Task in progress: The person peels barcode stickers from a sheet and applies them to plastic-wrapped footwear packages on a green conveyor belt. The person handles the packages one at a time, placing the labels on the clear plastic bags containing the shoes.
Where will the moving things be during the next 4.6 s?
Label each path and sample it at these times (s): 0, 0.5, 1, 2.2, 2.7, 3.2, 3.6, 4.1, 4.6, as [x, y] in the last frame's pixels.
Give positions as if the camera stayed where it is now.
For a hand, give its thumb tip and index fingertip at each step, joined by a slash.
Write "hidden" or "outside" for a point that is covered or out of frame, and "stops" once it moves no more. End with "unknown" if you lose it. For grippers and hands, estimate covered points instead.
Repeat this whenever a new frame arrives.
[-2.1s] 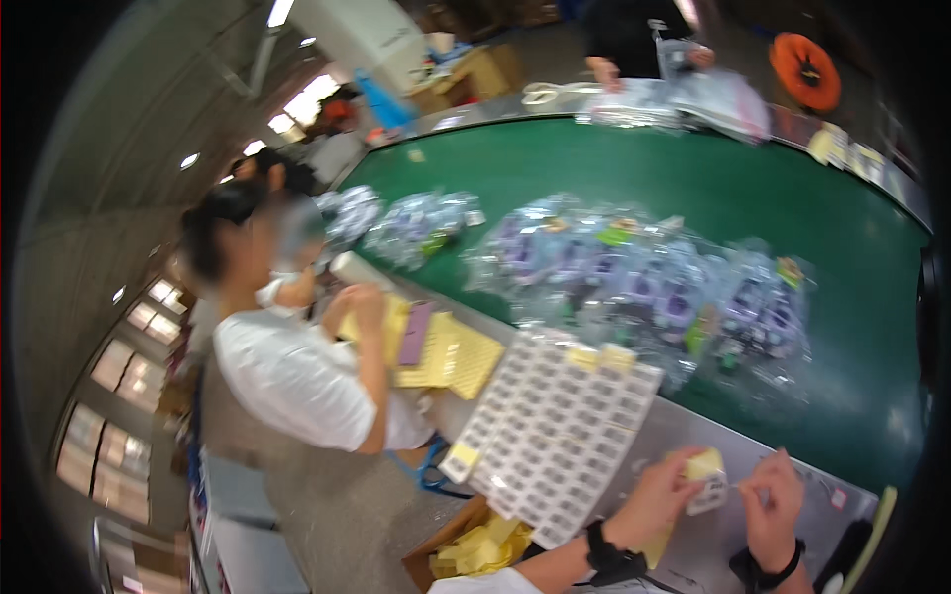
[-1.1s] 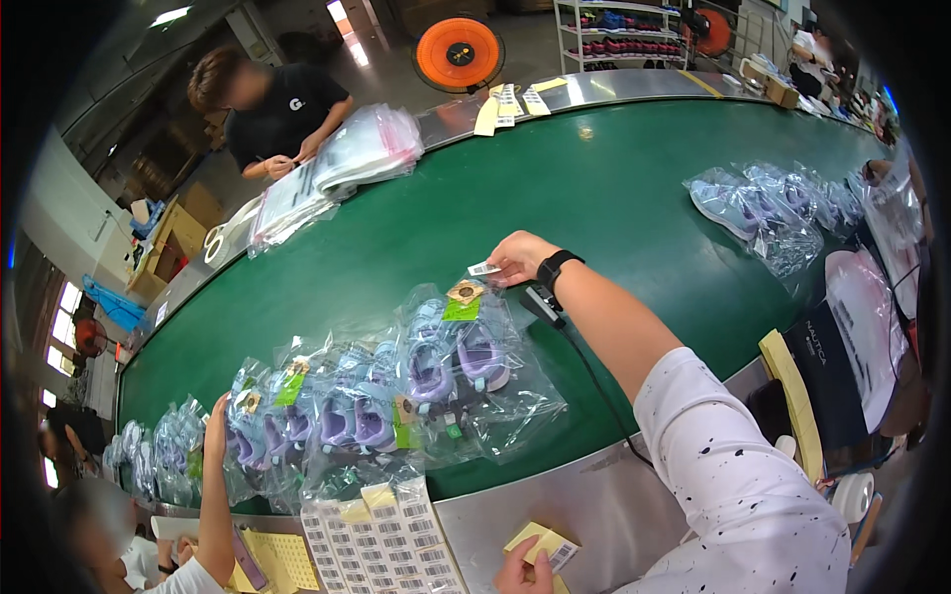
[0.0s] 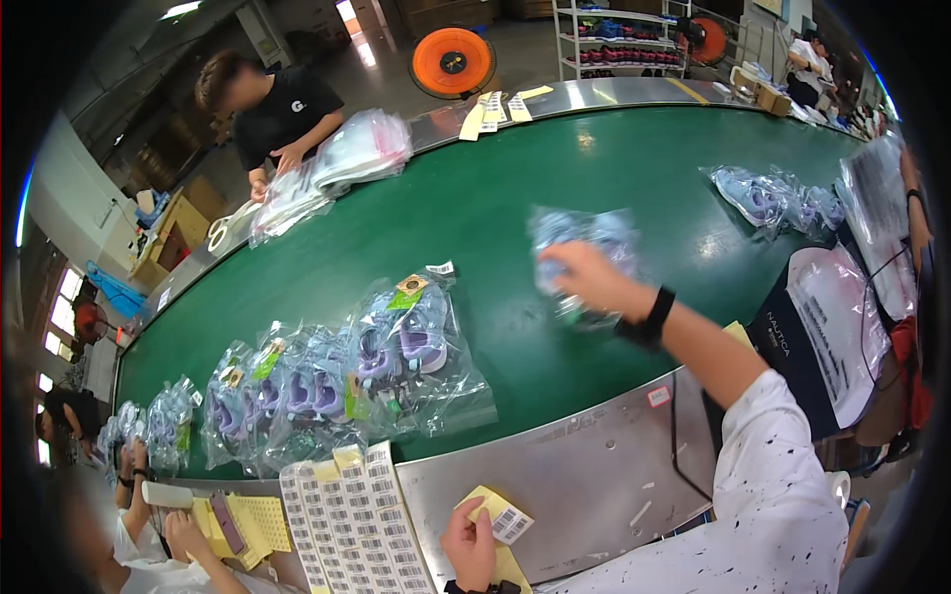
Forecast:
yellow label backing strip: [495, 527] [457, 497] [479, 506] [437, 558] [416, 537] [488, 538] [513, 536] stops
bagged pair of blue-purple shoes: [584, 263] [482, 296] [482, 296] [482, 296] [482, 296] [482, 296] [482, 296] [482, 296] [405, 320]
white barcode sticker: [510, 523] [490, 517] [509, 510] [480, 530] [478, 521] [507, 345] [520, 248] [519, 242] [478, 278]
white barcode sticker: hidden hidden hidden hidden hidden [459, 516] [488, 506] [490, 513] [492, 513]
left hand: [483, 513]/[479, 499] [474, 517]/[465, 499] [506, 512]/[504, 494] [497, 500]/[495, 487] [484, 509]/[484, 494] [464, 510]/[448, 479] [475, 508]/[459, 484] [481, 516]/[462, 492] [478, 516]/[462, 492]
right hand: [569, 279]/[555, 263] [497, 509]/[500, 505] [527, 491]/[524, 487] [516, 482]/[519, 487] [496, 501]/[502, 496] [478, 509]/[481, 502] [502, 271]/[524, 254] [505, 280]/[522, 255] [489, 274]/[492, 273]

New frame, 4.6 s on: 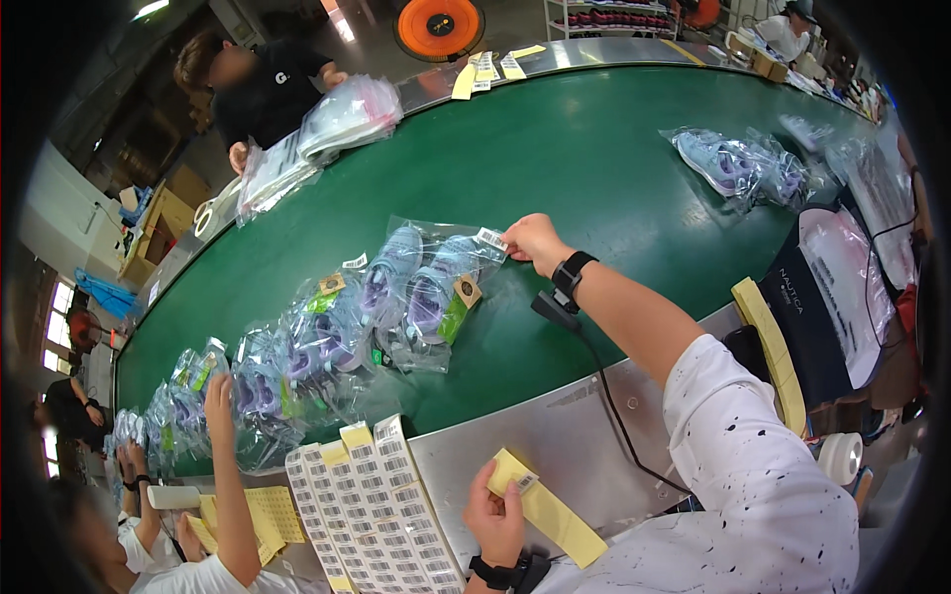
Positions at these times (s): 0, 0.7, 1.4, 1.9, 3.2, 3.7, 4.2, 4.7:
yellow label backing strip: [547, 509] [542, 510] [535, 496] [518, 492] [508, 493] [503, 478] stops
bagged pair of blue-purple shoes: [423, 287] [338, 375] stops
bagged pair of blue-purple shoes: [716, 163] [702, 162] [476, 278] stops
white barcode sticker: [526, 481] [531, 490] [496, 487] [532, 475] [527, 480] [524, 479] [527, 481] [520, 483]
left hand: [512, 485]/[493, 463] [515, 489]/[500, 469] [477, 478]/[468, 463] [517, 481]/[512, 462] [519, 483]/[514, 467] [514, 479]/[508, 462] [519, 478]/[515, 463] [513, 477]/[507, 460]
right hand: [499, 236]/[503, 235] [696, 181]/[698, 175] [499, 423]/[494, 408] [539, 458]/[538, 453] [540, 465]/[533, 457] [546, 464]/[533, 460] stops

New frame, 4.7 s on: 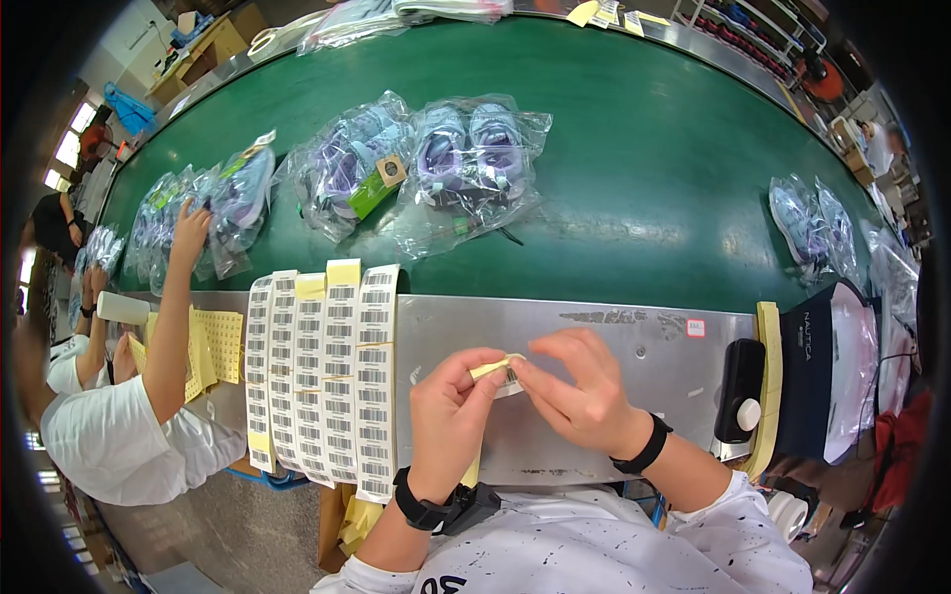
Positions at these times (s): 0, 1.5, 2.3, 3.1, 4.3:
yellow label backing strip: [490, 371] [475, 413] [477, 408] [485, 401] [372, 480]
bagged pair of blue-purple shoes: [470, 160] [470, 160] [430, 156] [400, 153] [400, 153]
white barcode sticker: [508, 382] [528, 92] [506, 124] [495, 116] hidden
left hand: [499, 374]/[498, 354] [480, 389]/[472, 360] [470, 404]/[471, 377] [495, 390]/[485, 359] [394, 509]/[381, 510]
right hand: [537, 381]/[526, 361] [503, 112]/[534, 100] [512, 118]/[520, 122] [534, 150]/[536, 146] [570, 422]/[567, 415]

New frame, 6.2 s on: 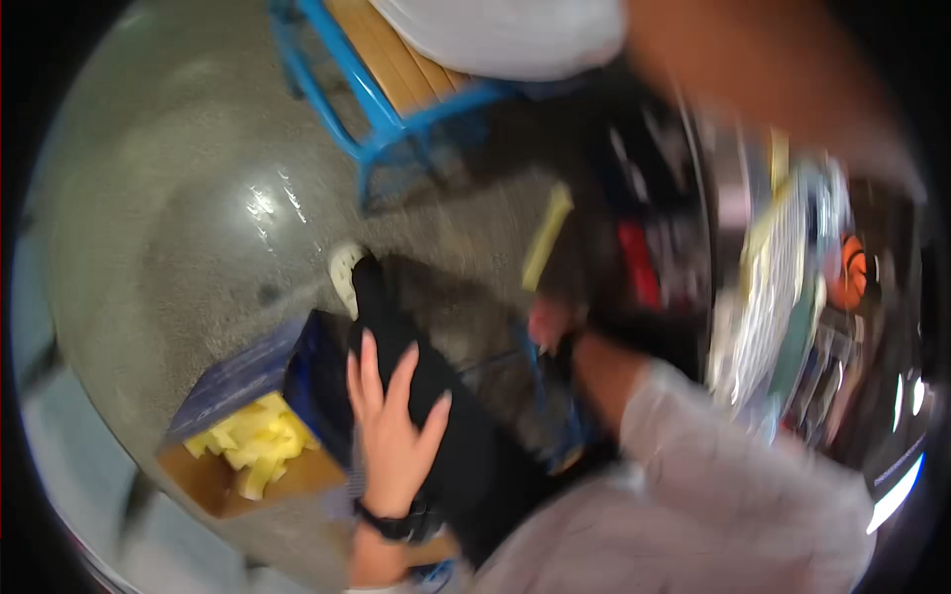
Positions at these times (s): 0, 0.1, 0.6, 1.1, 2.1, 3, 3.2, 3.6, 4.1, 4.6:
yellow strip with barcode labels: [545, 238] [545, 238] [545, 238] [553, 234] [699, 502] [744, 423] [745, 424] [742, 423] [734, 409] [737, 420]
blue cardboard box of yellow scraps: [260, 423] [260, 423] [260, 423] [260, 423] [252, 427] [313, 309] [328, 283] [391, 253] [395, 275] [397, 280]
left hand: [435, 409]/[408, 361] [431, 416]/[404, 366] [416, 451]/[388, 407] [432, 471]/[411, 436] [337, 439]/[320, 449] [437, 283]/[416, 288] [456, 259]/[431, 264] [485, 323]/[479, 327] [501, 313]/[489, 320] [529, 304]/[517, 312]
right hand: [521, 295]/[525, 304] [528, 295]/[531, 302] [548, 282]/[554, 287] [542, 278]/[540, 282] [761, 494]/[761, 495] [727, 432]/[728, 432] [731, 430]/[730, 429] [733, 429]/[734, 428] [721, 423]/[720, 421] [701, 459]/[697, 457]

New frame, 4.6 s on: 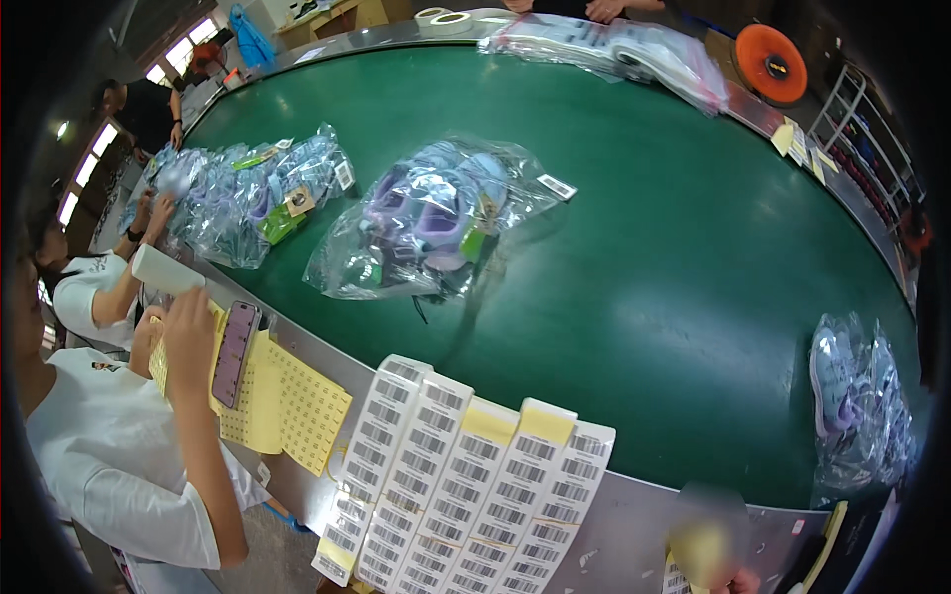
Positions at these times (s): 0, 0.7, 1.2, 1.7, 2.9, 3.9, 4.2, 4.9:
yellow strip with barcode labels: [692, 557] [680, 533] [678, 539] [691, 536] [688, 504] [678, 541] [674, 534] [689, 525]
left hand: [468, 535]/[471, 540] [455, 536]/[459, 540] [447, 553]/[453, 557] [450, 537]/[456, 543] unknown
right hand: [709, 586]/[705, 585] [705, 554]/[699, 557] [704, 563]/[696, 565] [707, 563]/[700, 561] [707, 532]/[701, 532] [702, 563]/[693, 564] [705, 555]/[696, 555] [719, 545]/[711, 544]

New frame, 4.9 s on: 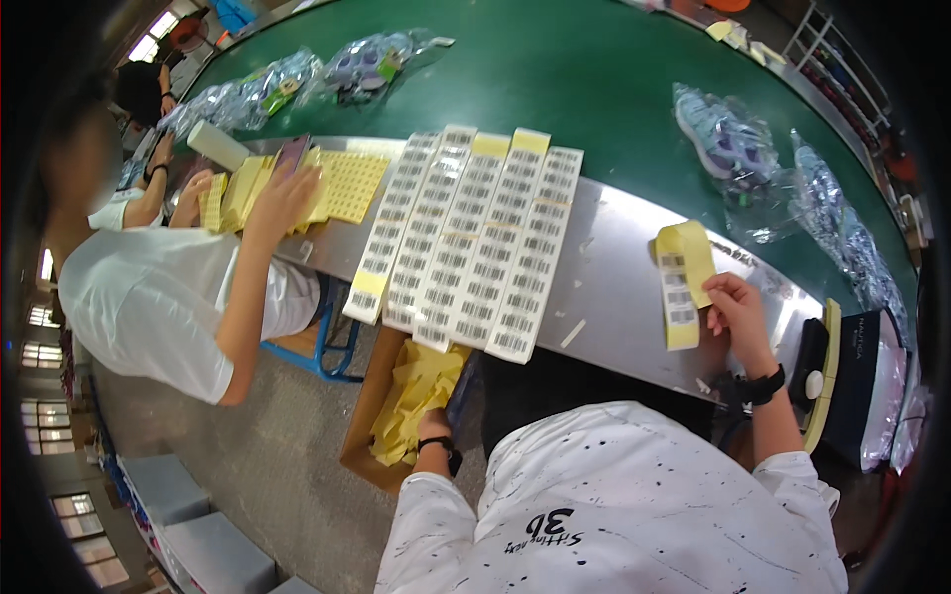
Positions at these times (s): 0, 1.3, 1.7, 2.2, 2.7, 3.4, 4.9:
yellow strip with barcode labels: [682, 272] [703, 267] [656, 264] [665, 242] [672, 253] [659, 257] [661, 263]
blue cardboard box of yellow scraps: [409, 404] [484, 398] [484, 398] [484, 398] [434, 410] [417, 406] [475, 387]
left hand: [444, 408]/[446, 408] [656, 261]/[649, 238] [664, 254]/[669, 264] [512, 410]/[515, 417] [475, 416]/[473, 417] [454, 391]/[454, 394] [665, 284]/[667, 276]
right hand: [717, 295]/[709, 295] [739, 291]/[736, 270] [750, 254]/[735, 239] [683, 280]/[679, 285] [690, 272]/[687, 278] [688, 274]/[685, 286] [691, 284]/[691, 279]

